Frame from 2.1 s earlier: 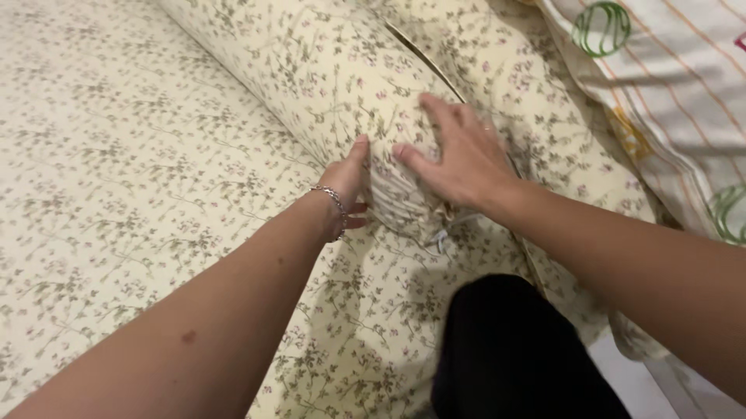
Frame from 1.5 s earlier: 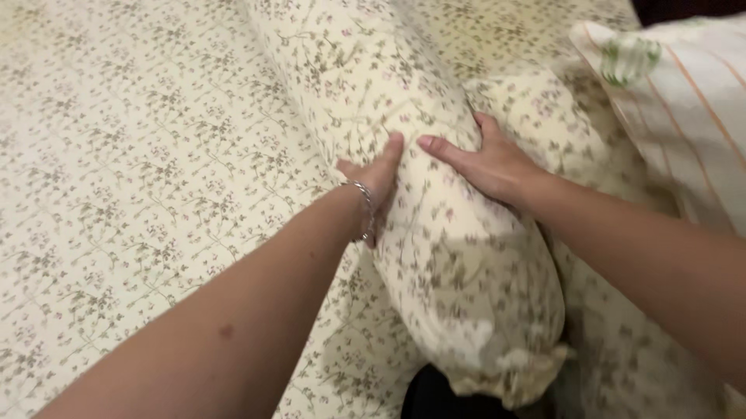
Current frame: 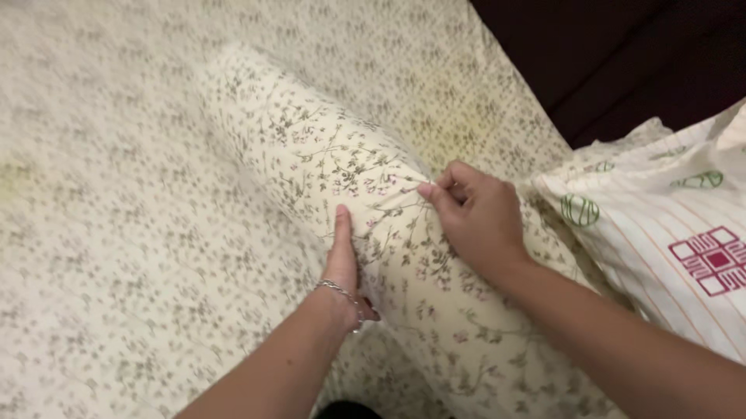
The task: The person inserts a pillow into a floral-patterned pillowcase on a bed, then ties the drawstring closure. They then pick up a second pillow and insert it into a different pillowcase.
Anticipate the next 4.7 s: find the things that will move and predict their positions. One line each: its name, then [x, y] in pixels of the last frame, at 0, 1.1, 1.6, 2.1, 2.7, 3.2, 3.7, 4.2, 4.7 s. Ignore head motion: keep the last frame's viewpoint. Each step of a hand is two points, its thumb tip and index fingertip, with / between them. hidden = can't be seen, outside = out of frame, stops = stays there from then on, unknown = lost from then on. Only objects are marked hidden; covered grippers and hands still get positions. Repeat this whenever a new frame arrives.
floral bolster pillow: [390, 227] [433, 50] [414, 25] [479, 62] [479, 62] [479, 62] [479, 62] [479, 62] hidden
left hand: [334, 201]/[381, 236] [469, 107]/[432, 116] [436, 105]/[411, 127] [384, 109]/[375, 123] [272, 173]/[278, 175] [213, 245]/[240, 235] [210, 337]/[240, 321] outside outside
right hand: [422, 188]/[439, 201] [475, 145]/[497, 100] [461, 113]/[523, 77] [426, 134]/[450, 100] [282, 144]/[280, 159] [214, 230]/[219, 225] [211, 339]/[214, 301] outside outside

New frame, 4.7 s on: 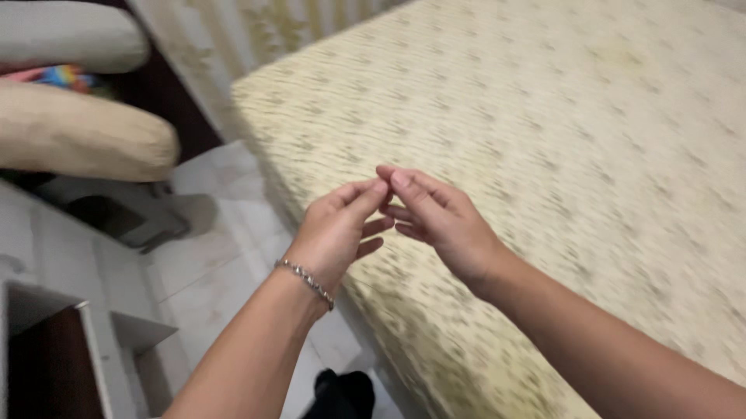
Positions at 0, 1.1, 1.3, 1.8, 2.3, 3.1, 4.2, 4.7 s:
beige bolster pillow: [52, 130] [52, 130] [52, 130] [52, 130] [52, 130] [76, 116] [180, 84] [387, 75]
cream striped pillowcase with red and green motifs: hidden outside outside outside outside outside outside [137, 10]
left hand: [381, 184]/[394, 191] outside outside outside outside outside [16, 80]/[68, 86] [204, 20]/[236, 37]
right hand: [408, 178]/[382, 172] outside outside outside outside [38, 123]/[41, 70] [86, 44]/[107, 8] outside

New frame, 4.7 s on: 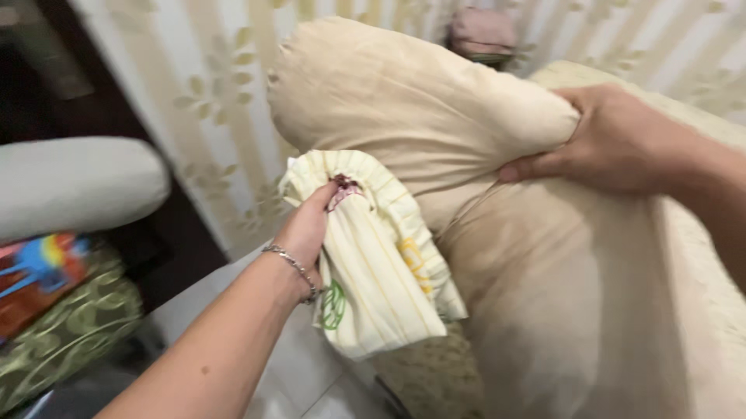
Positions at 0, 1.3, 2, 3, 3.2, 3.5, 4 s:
beige bolster pillow: [530, 227] [582, 312] [582, 312] [510, 338] [523, 336] [547, 319] [556, 310]
cream striped pillowcase with red and green motifs: [373, 256] [447, 192] [366, 135] [354, 174] [368, 163] [420, 95] [451, 90]
left hand: [335, 181]/[372, 198] [408, 140]/[412, 155] [348, 72]/[363, 80] [488, 132]/[490, 138] [514, 137]/[514, 136] [422, 117]/[417, 100] [407, 160]/[410, 154]
right hand: [505, 182]/[515, 136] [424, 173]/[431, 171] [384, 133]/[394, 130] [451, 176]/[500, 120] [470, 168]/[500, 135] [500, 137]/[518, 135] [509, 119]/[522, 123]

